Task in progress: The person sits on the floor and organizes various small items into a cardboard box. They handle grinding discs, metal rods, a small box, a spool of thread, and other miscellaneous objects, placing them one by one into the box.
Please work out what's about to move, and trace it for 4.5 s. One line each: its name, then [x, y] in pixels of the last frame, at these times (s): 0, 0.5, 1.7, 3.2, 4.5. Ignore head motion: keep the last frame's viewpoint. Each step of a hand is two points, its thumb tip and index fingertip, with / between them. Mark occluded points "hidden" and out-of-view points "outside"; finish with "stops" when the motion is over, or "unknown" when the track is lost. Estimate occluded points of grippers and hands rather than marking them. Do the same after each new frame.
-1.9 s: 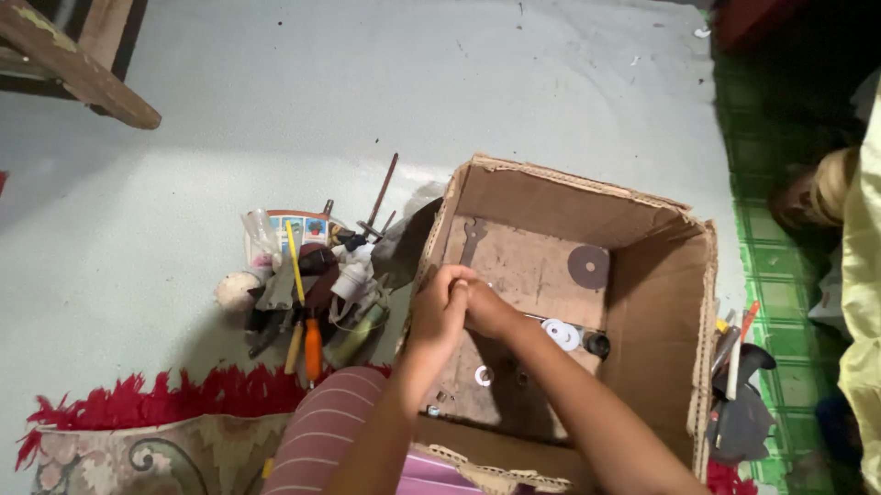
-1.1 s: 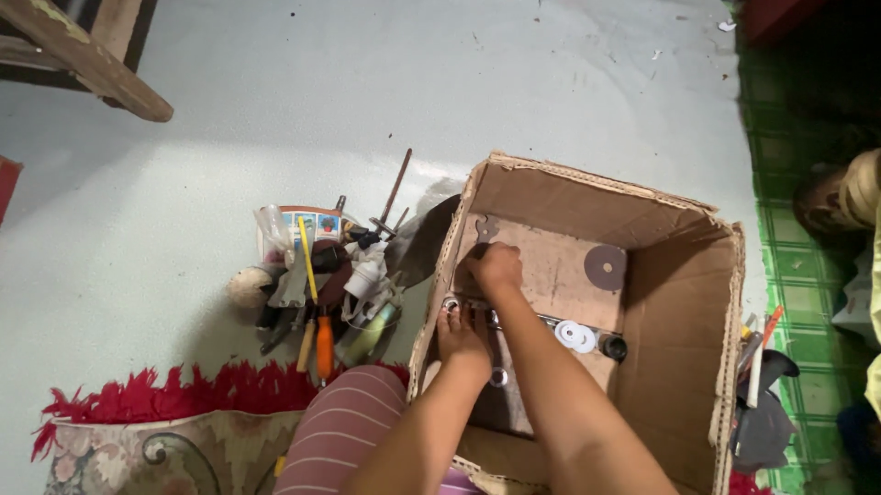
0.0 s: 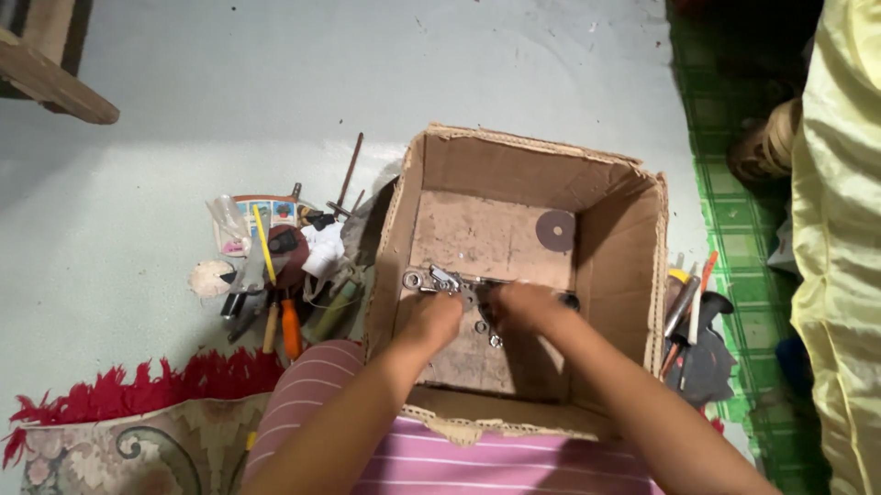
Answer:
flat metal spanner: [468, 289] [470, 289] hidden hidden [517, 299]
left hand: [447, 318]/[453, 312] [448, 320]/[454, 311] [428, 248]/[427, 237] [473, 260]/[435, 218] [670, 299]/[663, 284]
right hand: [503, 332]/[497, 314] [506, 307]/[505, 294] [454, 270]/[448, 263] [492, 276]/[486, 268] [683, 332]/[735, 318]

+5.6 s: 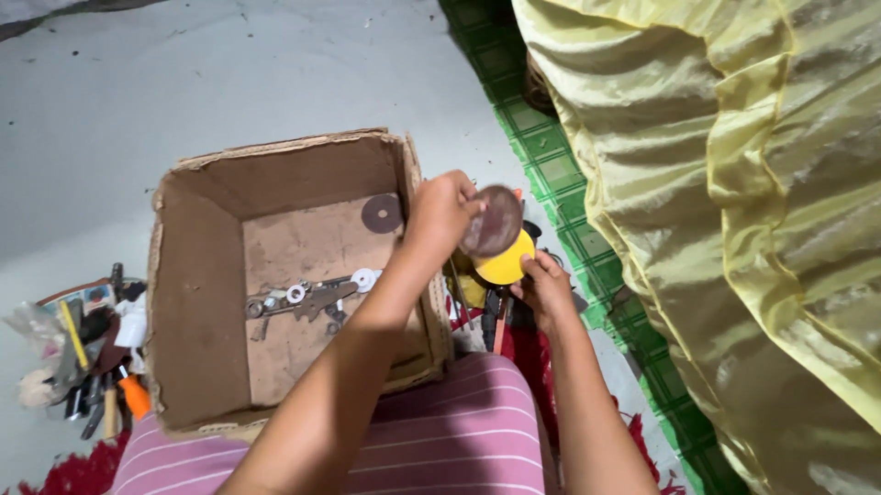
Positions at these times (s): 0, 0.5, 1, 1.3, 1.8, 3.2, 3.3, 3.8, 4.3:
gray mesh cutting disc: [533, 292] [533, 292] [527, 294] [563, 247] [523, 241] hidden hidden hidden hidden
black cutting disc with red label: hidden [539, 286] [542, 290] [611, 240] [610, 228] [493, 218] [497, 228] hidden hidden
metal cutting disc with blue center: hidden hidden hidden [516, 297] [516, 297] [579, 271] [572, 248] [503, 233] [506, 237]
left hand: [480, 207]/[470, 200] [481, 215]/[475, 215] [476, 213]/[471, 211] [485, 223]/[478, 224] [495, 238]/[490, 228] [456, 214]/[463, 205] [459, 218]/[474, 211] [485, 229]/[476, 214] [490, 233]/[483, 219]
right hand: [525, 255]/[520, 251] [555, 293]/[560, 297] [549, 297]/[566, 299] [606, 267]/[628, 263] [634, 246]/[648, 247] [600, 298]/[601, 299] [594, 279]/[594, 279] [598, 283]/[588, 293] [553, 309]/[558, 318]

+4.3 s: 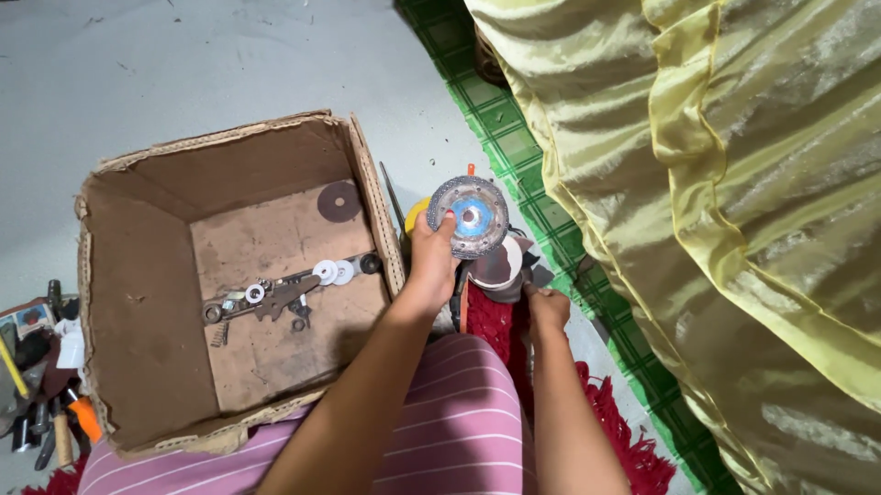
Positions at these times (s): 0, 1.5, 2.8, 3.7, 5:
white disc with torn brown sandpaper: [496, 263] [496, 263] [456, 201] [468, 213] [468, 210]
torn brown sandpaper piece: hidden hidden [517, 269] [470, 211] [446, 222]
sandpaper strip with yellow patch: hidden hidden [499, 253] hidden [463, 214]
right hand: [527, 284]/[533, 293] [544, 266]/[539, 274] [524, 278]/[523, 296] [502, 225]/[509, 252] [472, 239]/[473, 255]

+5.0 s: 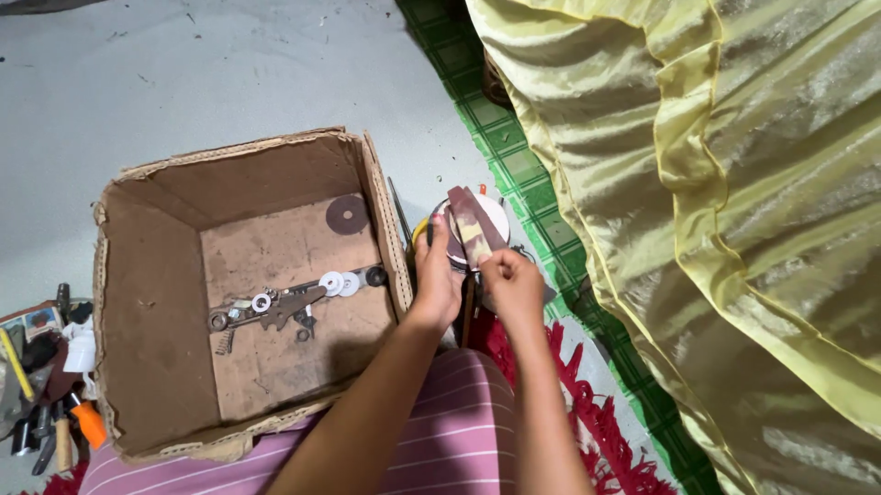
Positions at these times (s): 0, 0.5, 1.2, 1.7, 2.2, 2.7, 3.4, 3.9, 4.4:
torn brown sandpaper piece: [454, 237] [447, 219] hidden hidden hidden hidden hidden hidden hidden
sandpaper strip with yellow patch: [472, 230] [467, 221] [470, 223] [450, 223] [444, 211] [373, 146] [324, 226] [328, 219] [333, 221]
worn maroon sandpaper disc: hidden hidden [510, 233] [474, 230] [473, 220] [408, 159] [336, 224] [339, 220] [345, 222]
left hand: [447, 220]/[442, 220] [456, 212]/[442, 208] [462, 217]/[448, 213] [472, 225]/[452, 217] [472, 217]/[447, 208] [405, 154]/[386, 139] [322, 229]/[322, 227] [312, 225]/[304, 221] [312, 235]/[333, 239]
right hand: [481, 255]/[481, 270] [510, 305]/[519, 304] [539, 237]/[533, 234] [486, 214]/[491, 221] [551, 292]/[560, 290] [462, 162]/[446, 158] [347, 230]/[351, 229] [369, 235]/[369, 234] [385, 242]/[366, 238]

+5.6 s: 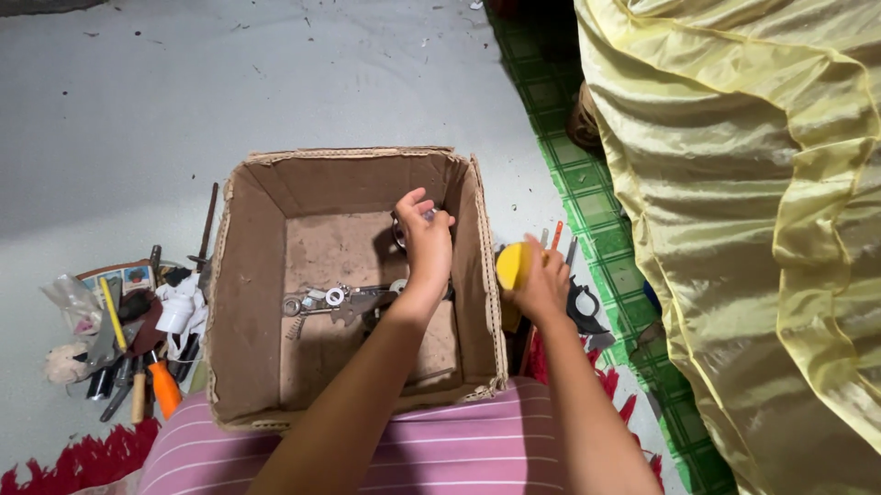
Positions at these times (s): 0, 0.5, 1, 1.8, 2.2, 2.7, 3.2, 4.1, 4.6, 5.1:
yellow and black backing pad: [513, 265] [527, 251] [394, 307] [422, 227] stops
long thin metal rod: hidden hidden hidden hidden hidden hidden [569, 269] [557, 185] [376, 190] [310, 268]
white plastic tube: hidden hidden hidden hidden hidden [538, 259] [557, 257] [495, 215] [236, 213] [216, 240]
left hand: [441, 216]/[421, 192] [503, 236]/[509, 230] [385, 289]/[392, 290] [390, 224]/[399, 242] [397, 215]/[387, 206] [534, 237]/[533, 224] [542, 245]/[534, 234] [501, 210]/[512, 201] [242, 209]/[250, 194] [207, 239]/[223, 223]
right hand: [506, 299]/[530, 238] [569, 246]/[538, 239] [389, 307]/[388, 285] [416, 227]/[425, 212] [460, 189]/[470, 170] [538, 275]/[546, 284] [549, 271]/[538, 275] [552, 276]/[535, 282] [415, 266]/[410, 265] [303, 328]/[301, 324]

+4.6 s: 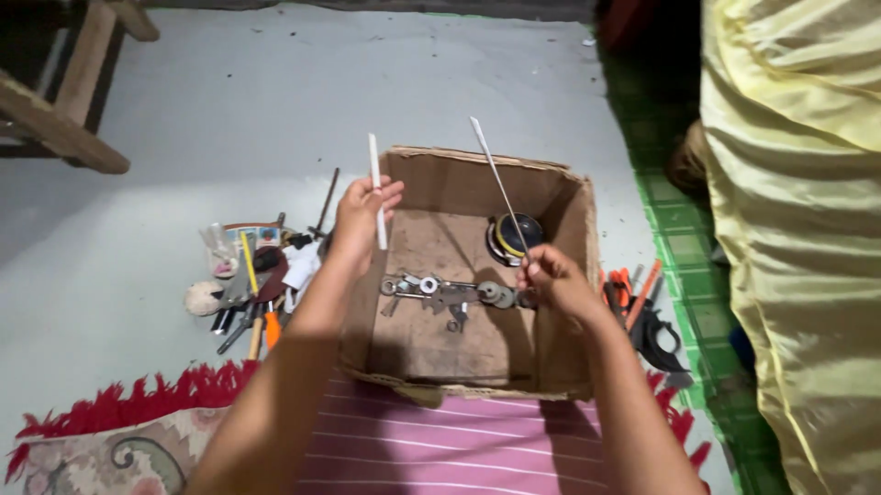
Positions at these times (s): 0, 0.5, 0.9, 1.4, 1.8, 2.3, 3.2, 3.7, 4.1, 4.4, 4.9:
long thin metal rod: [501, 190] [401, 257] [368, 336] hidden hidden hidden hidden hidden hidden hidden hidden
white plastic tube: [377, 191] [355, 212] [354, 213] [398, 225] [409, 237] hidden hidden hidden hidden hidden hidden
thin yellow stick: [249, 263] [249, 263] [249, 263] [249, 263] [249, 263] [249, 263] [249, 263] [109, 268] outside stops
crumpled white cloth: [303, 265] [303, 265] [303, 265] [303, 265] [303, 265] [303, 265] [303, 265] [283, 270] [275, 265] [282, 271] [293, 263]
left hand: [387, 188]/[393, 177] [352, 209]/[364, 198] [348, 209]/[361, 199] [394, 224]/[398, 217] [417, 282]/[404, 271] [413, 311]/[409, 304] [248, 325]/[222, 325] [196, 312]/[163, 303] [249, 317]/[258, 294] [241, 304]/[236, 265] [249, 316]/[238, 293]
right hand: [525, 265]/[520, 263] [386, 310]/[384, 306] [378, 305]/[384, 303] [411, 241]/[403, 246] [409, 252]/[410, 251] [399, 242]/[398, 243] [246, 306]/[233, 286] [288, 297]/[299, 271] [290, 298]/[292, 267] [313, 293]/[307, 282] [307, 298]/[306, 267]

